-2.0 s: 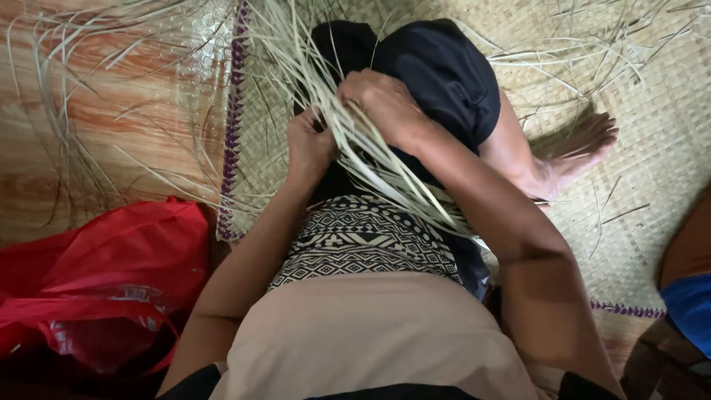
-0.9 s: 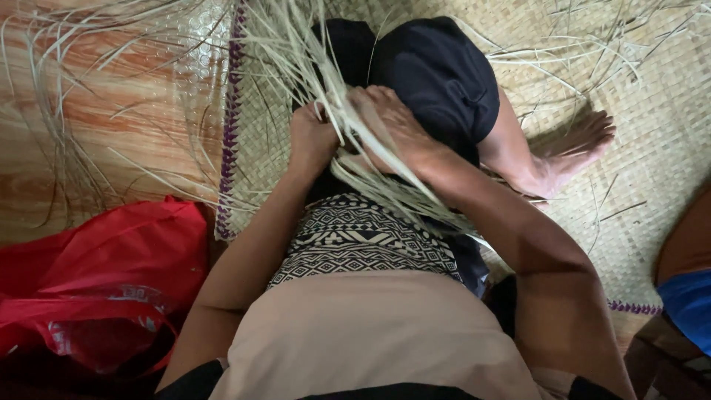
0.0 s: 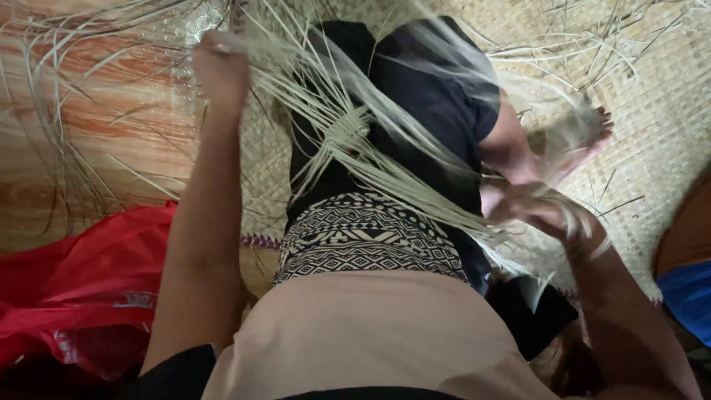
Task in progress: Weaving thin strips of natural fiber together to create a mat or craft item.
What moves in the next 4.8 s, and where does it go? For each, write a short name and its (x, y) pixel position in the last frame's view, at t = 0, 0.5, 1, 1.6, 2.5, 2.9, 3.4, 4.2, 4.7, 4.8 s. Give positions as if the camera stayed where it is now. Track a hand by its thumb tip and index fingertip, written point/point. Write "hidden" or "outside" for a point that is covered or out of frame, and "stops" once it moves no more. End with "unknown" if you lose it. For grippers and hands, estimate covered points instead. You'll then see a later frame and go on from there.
partly woven fiber piece with long loose strands: (347, 131) (361, 146) (362, 156) (377, 135) (355, 141) (360, 145) (358, 141) (374, 152) (376, 161) (389, 165)
left hand: (233, 47)/(231, 38) (282, 112)/(271, 114) (352, 189)/(342, 161) (399, 27)/outside (336, 143)/(338, 147) (354, 128)/(353, 125) (342, 123)/(347, 119) (365, 121)/(357, 138) (356, 123)/(293, 85) (383, 144)/(330, 92)
right hand: (510, 211)/(500, 220) (577, 161)/(601, 155) (382, 183)/(385, 168) (371, 173)/(370, 155) (366, 128)/(355, 117) (364, 135)/(371, 135) (386, 117)/(379, 106) (513, 126)/(519, 127) (565, 149)/(571, 146) (574, 113)/(577, 115)

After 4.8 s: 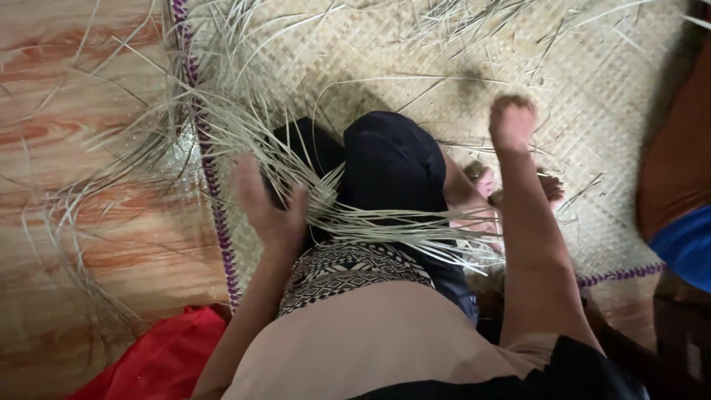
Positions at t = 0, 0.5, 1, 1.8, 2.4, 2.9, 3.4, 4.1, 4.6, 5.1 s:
single long pale fiber strip: hidden hidden hidden hidden hidden hidden hidden (414, 18) (355, 162) (279, 211)
left hand: (310, 183)/(252, 158) (322, 216)/(314, 183) (242, 216)/(234, 198) (250, 223)/(248, 205) (243, 222)/(241, 207) (247, 222)/(245, 208) (245, 215)/(245, 203) (219, 205)/(212, 191) (352, 186)/(346, 172) (257, 218)/(258, 217)
right hand: (494, 105)/(497, 106) (388, 51)/(385, 37) (413, 56)/(415, 41) (424, 21)/(425, 48) (387, 65)/(388, 59) (384, 19)/(387, 14) (383, 2)/outside (376, 45)/(375, 46) (359, 163)/(350, 170) (286, 200)/(285, 208)

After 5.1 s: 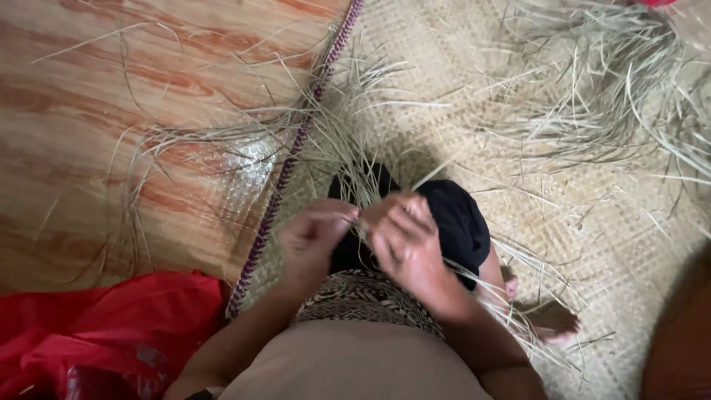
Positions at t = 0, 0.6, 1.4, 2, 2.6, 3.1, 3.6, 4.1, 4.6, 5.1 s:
single long pale fiber strip: (362, 220) (394, 166) (365, 168) (388, 173) (428, 180) (434, 198) (410, 191) (431, 192) (426, 207) (402, 163)
left hand: (343, 217)/(345, 216) (363, 178)/(358, 156) (367, 146)/(368, 146) (394, 178)/(390, 185) (404, 195)/(408, 200) (385, 207)/(387, 211) (400, 191)/(402, 199) (402, 200)/(402, 208) (392, 215)/(396, 218) (383, 179)/(387, 178)
right hand: (373, 214)/(366, 221) (401, 174)/(394, 173) (372, 189)/(363, 189) (397, 173)/(390, 175) (484, 167)/(474, 179) (682, 204)/(661, 215) (415, 193)/(413, 192) (468, 181)/(465, 177) (569, 182)/(564, 178) (426, 178)/(424, 161)

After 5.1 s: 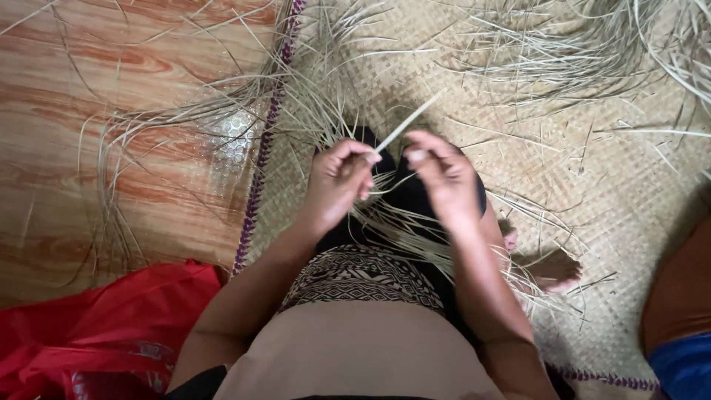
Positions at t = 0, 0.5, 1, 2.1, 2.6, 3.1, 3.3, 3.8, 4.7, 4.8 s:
single long pale fiber strip: (391, 138) (411, 153) (392, 141) (432, 145) (437, 147) (480, 96) (512, 92) (467, 68) (395, 142) (399, 145)
left hand: (371, 158)/(376, 156) (363, 186)/(369, 183) (372, 150)/(372, 128) (401, 155)/(412, 144) (411, 142)/(425, 136) outside/(251, 7) outside/(199, 9) (152, 30)/(155, 33) (378, 141)/(376, 148) (378, 141)/(374, 149)
right hand: (419, 152)/(415, 133) (467, 121)/(461, 126) (406, 132)/(404, 154) (475, 137)/(463, 119) (471, 149)/(465, 157) (659, 211)/(650, 226) outside unknown

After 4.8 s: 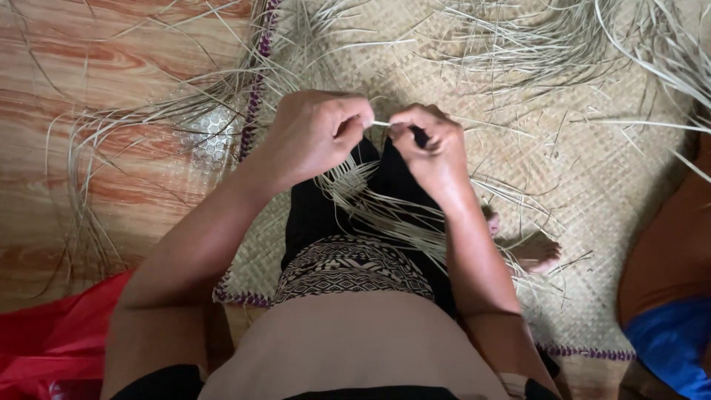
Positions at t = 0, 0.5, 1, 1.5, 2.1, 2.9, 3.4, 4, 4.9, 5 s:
single long pale fiber strip: (381, 123) (375, 108) (411, 137) (399, 139) (393, 143) (409, 129) stops
left hand: (360, 120)/(356, 129) (232, 32)/(245, 45) (373, 122)/(383, 119) (396, 129)/(401, 122) (389, 112)/(391, 109) (411, 130)/(412, 123) (412, 138)/(413, 130) (404, 141)/(404, 136) (408, 143)/(410, 136) (410, 141)/(411, 137)
right hand: (398, 129)/(388, 129) (431, 154)/(423, 150) (417, 149)/(408, 147) (405, 153)/(398, 155) (398, 167)/(391, 169) (413, 144)/(404, 142) (419, 142)/(409, 152) (411, 148)/(401, 150) (415, 147)/(404, 155) (414, 147)/(405, 154)

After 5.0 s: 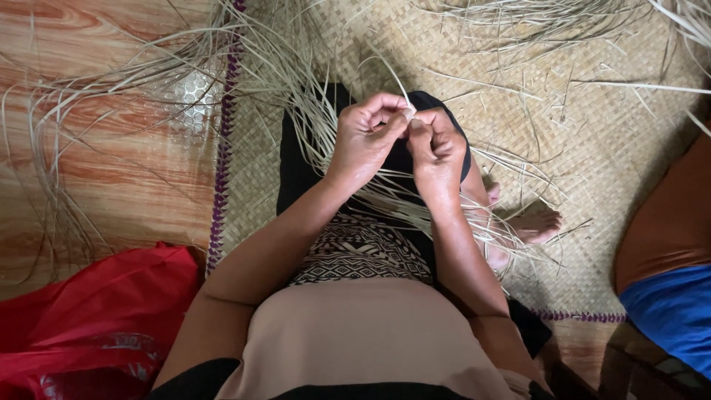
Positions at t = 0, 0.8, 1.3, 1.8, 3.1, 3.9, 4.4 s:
single long pale fiber strip: (410, 109) (407, 114) (389, 115) (389, 116) (386, 119) (375, 118) (373, 110)
left hand: (411, 117)/(411, 112) (403, 120)/(404, 113) (388, 112)/(388, 110) (374, 97)/(380, 86) (387, 104)/(389, 103) (377, 90)/(377, 87) (376, 70)/(377, 68)
right hand: (416, 123)/(406, 132) (414, 129)/(402, 135) (396, 129)/(384, 135) (396, 135)/(389, 143) (392, 135)/(384, 145) (382, 150)/(376, 148) (380, 153)/(374, 151)

